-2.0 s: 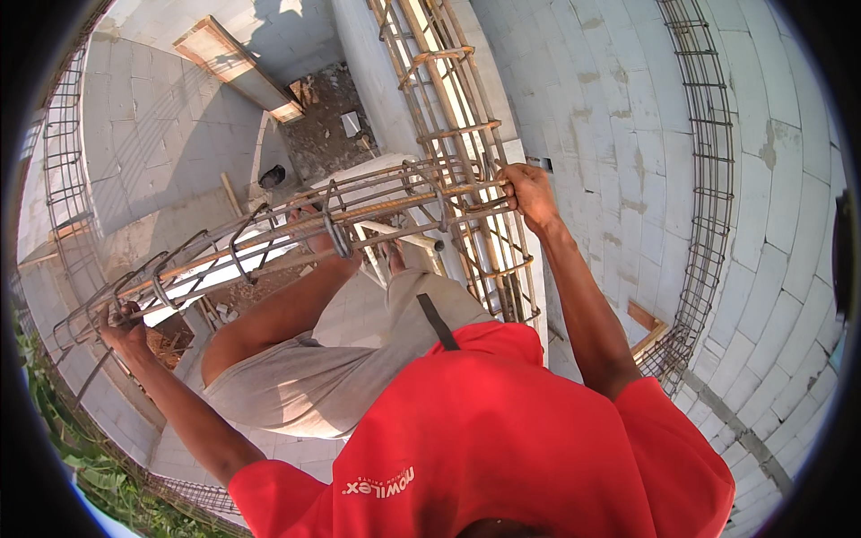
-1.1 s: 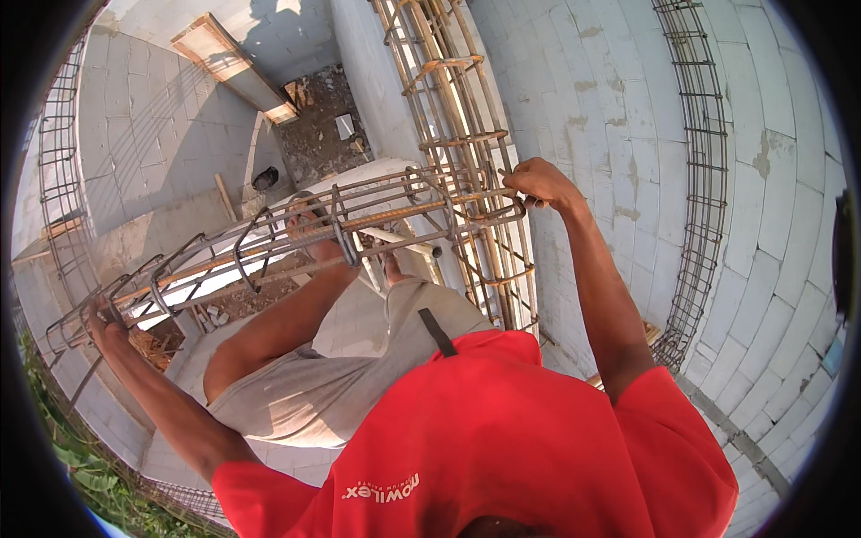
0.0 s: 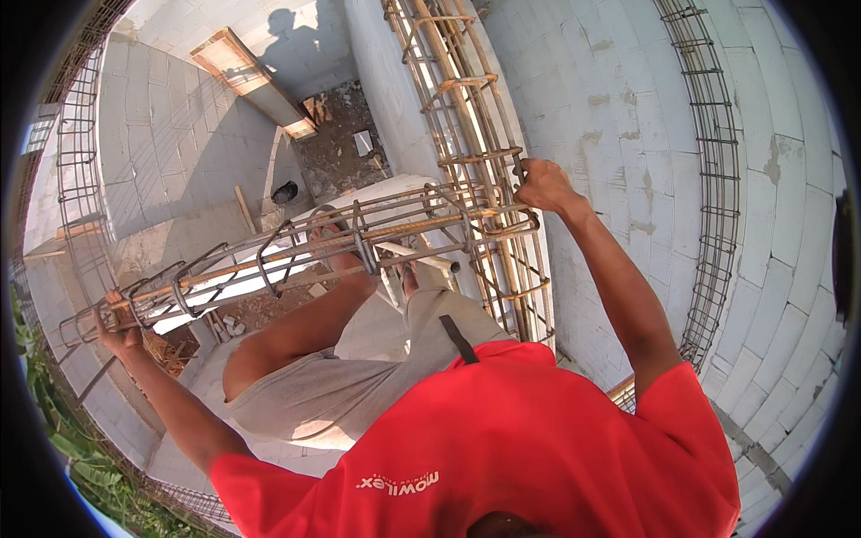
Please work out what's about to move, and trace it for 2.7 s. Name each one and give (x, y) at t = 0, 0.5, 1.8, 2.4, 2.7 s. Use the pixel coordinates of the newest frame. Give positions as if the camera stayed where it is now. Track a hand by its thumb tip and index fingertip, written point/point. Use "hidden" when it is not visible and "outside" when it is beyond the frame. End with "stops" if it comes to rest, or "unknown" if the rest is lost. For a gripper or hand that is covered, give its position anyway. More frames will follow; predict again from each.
short rebar cage with hooked ends: (309, 243) (276, 262) (289, 304) (300, 308) (297, 305)
right hand: (525, 193)/(527, 181) (530, 194)/(525, 176) (519, 187)/(513, 174) (520, 193)/(520, 160) (521, 187)/(522, 174)

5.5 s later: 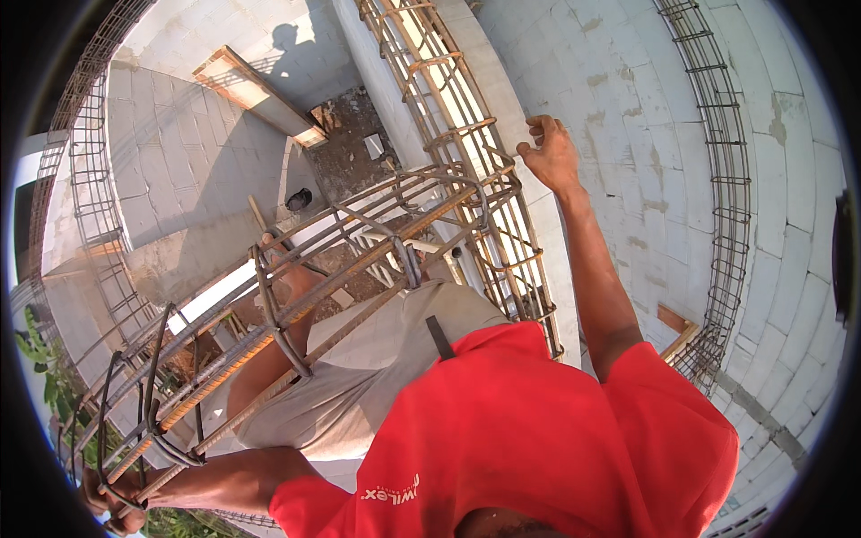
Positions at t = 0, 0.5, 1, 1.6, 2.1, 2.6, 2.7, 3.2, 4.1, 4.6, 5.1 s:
short rebar cage with hooked ends: hidden hidden (273, 272) (290, 281) (286, 270) (298, 268) (307, 258) (306, 260) (309, 255) (316, 258) (321, 253)
right hand: (516, 147)/(527, 125) (499, 146)/(499, 100) (495, 147)/(504, 103) (475, 214)/(451, 232) (399, 223)/(385, 197) (395, 231)/(384, 215) (398, 235)/(385, 219) (498, 226)/(487, 230) (517, 165)/(522, 185) (522, 162)/(531, 191) (521, 182)/(539, 203)

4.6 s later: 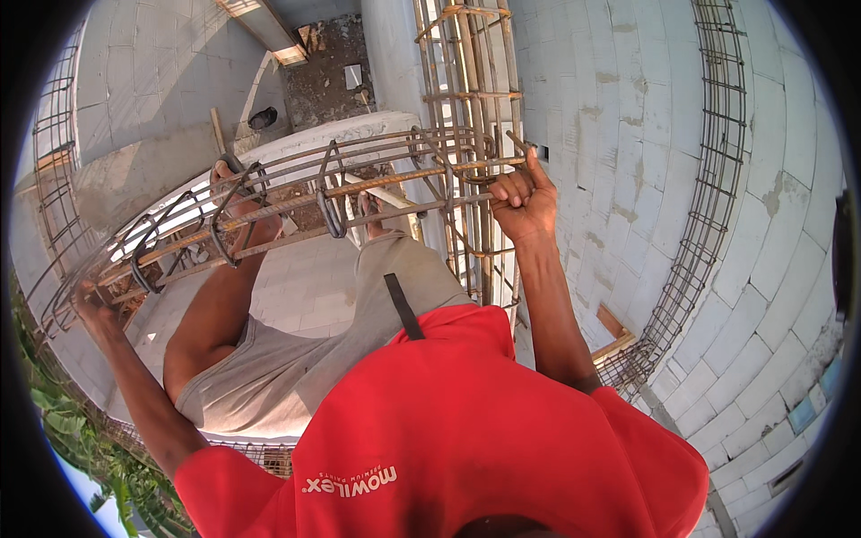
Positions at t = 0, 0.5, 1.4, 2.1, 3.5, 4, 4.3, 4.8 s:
short rebar cage with hooked ends: (276, 204) (282, 198) (289, 207) (291, 207) (291, 224) (300, 226) (296, 224) (279, 223)
right hand: (535, 150)/(537, 184) (529, 172)/(541, 199) (524, 177)/(526, 170) (517, 143)/(534, 154) (520, 152)/(522, 160) (522, 151)/(527, 157) (522, 149)/(534, 159) (477, 150)/(493, 171)

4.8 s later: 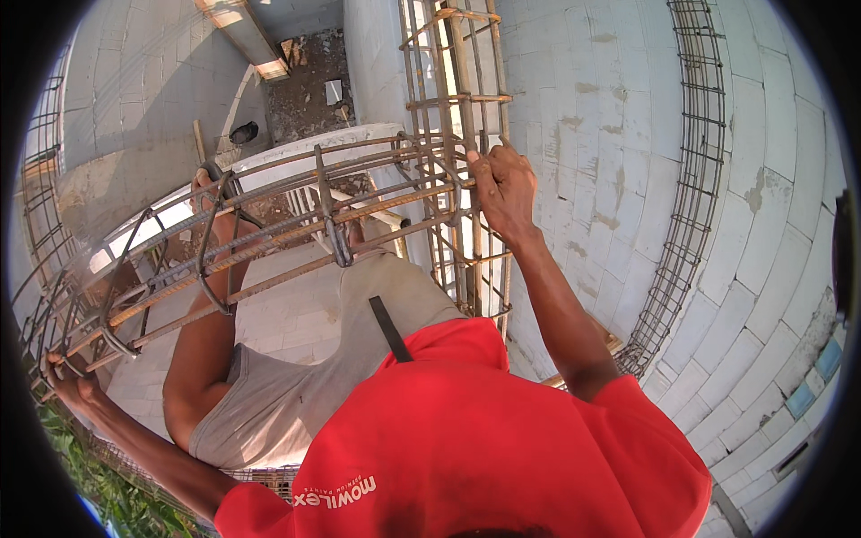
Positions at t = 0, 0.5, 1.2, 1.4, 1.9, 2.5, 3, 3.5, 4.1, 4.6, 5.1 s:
short rebar cage with hooked ends: (262, 235) (261, 230) (267, 231) (264, 226) (265, 233) (261, 226) (236, 235) (105, 312) (93, 294) (210, 253) (200, 227)
right hand: (470, 156)/(486, 178) (483, 163)/(489, 182) (535, 181)/(520, 188) (526, 182)/(501, 178) (515, 174)/(511, 189) (471, 172)/(479, 190) (484, 175)/(486, 186) (501, 157)/(507, 174) (492, 156)/(496, 171) (495, 162)/(496, 174) (483, 156)/(483, 172)

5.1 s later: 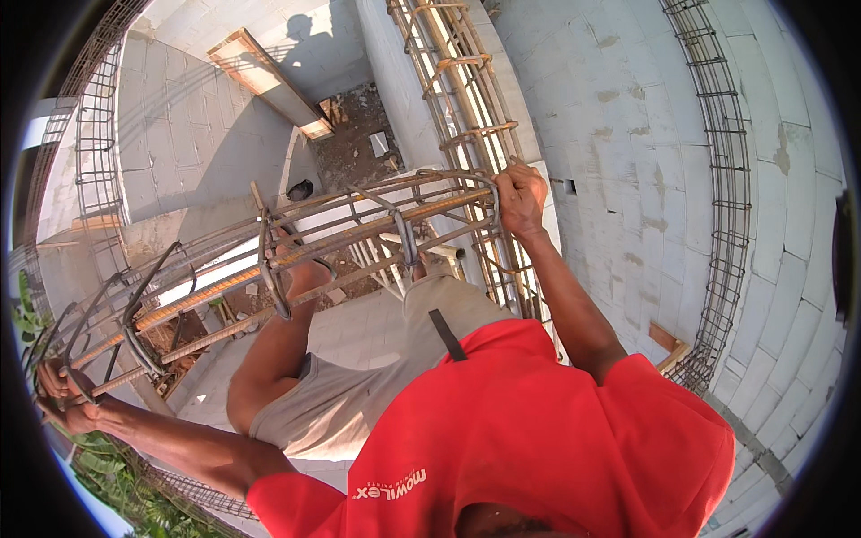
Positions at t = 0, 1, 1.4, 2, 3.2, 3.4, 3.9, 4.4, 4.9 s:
short rebar cage with hooked ends: (276, 256) (221, 197) (281, 186) (312, 179) (300, 180) (296, 206) (314, 184) (320, 182) (322, 189)
right hand: (500, 175)/(503, 189) (489, 160)/(494, 174) (481, 166)/(487, 181) (459, 156)/(468, 171) (464, 165)/(470, 168) (536, 112)/(529, 117) (471, 203)/(452, 199) (474, 171)/(464, 166) (486, 174)/(473, 182)

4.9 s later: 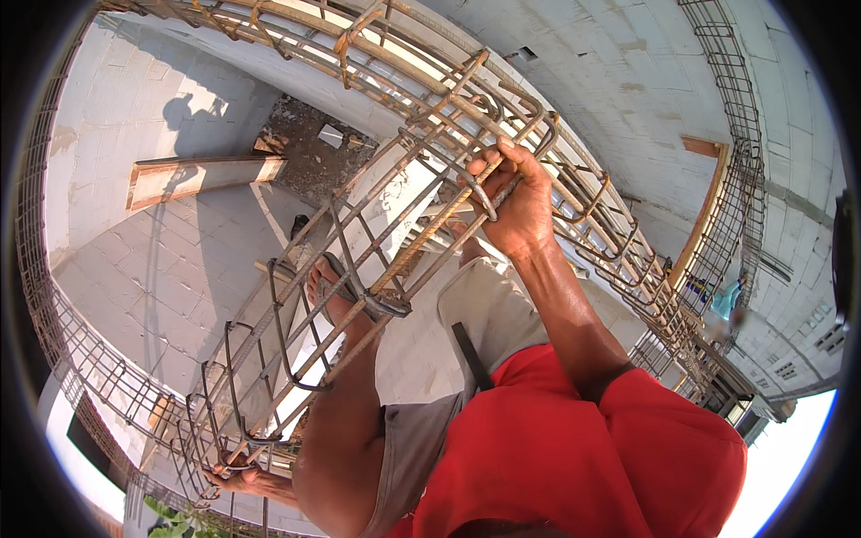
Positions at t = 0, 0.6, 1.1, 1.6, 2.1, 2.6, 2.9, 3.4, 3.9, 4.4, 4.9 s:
short rebar cage with hooked ends: (336, 282) (345, 282) (350, 289) (349, 294) (344, 291) (358, 288) (361, 287) (364, 287) (353, 283) (350, 272) (366, 285)
left hand: (321, 261)/(332, 256) (301, 282)/(311, 274) (282, 305)/(290, 293) (273, 319)/(279, 305) (319, 273)/(315, 265) (269, 323)/(276, 308) (276, 316)/(282, 302) (271, 332)/(277, 318) (328, 270)/(323, 265) (324, 269)/(316, 264) (319, 296)/(316, 293)
right hand: (508, 137)/(499, 157) (510, 153)/(509, 172) (509, 148)/(511, 169) (513, 148)/(514, 169) (526, 163)/(512, 176) (524, 95)/(540, 87) (528, 93)/(539, 85) (517, 68)/(546, 80) (557, 82)/(568, 116) (553, 59)/(549, 79) (506, 45)/(508, 61)

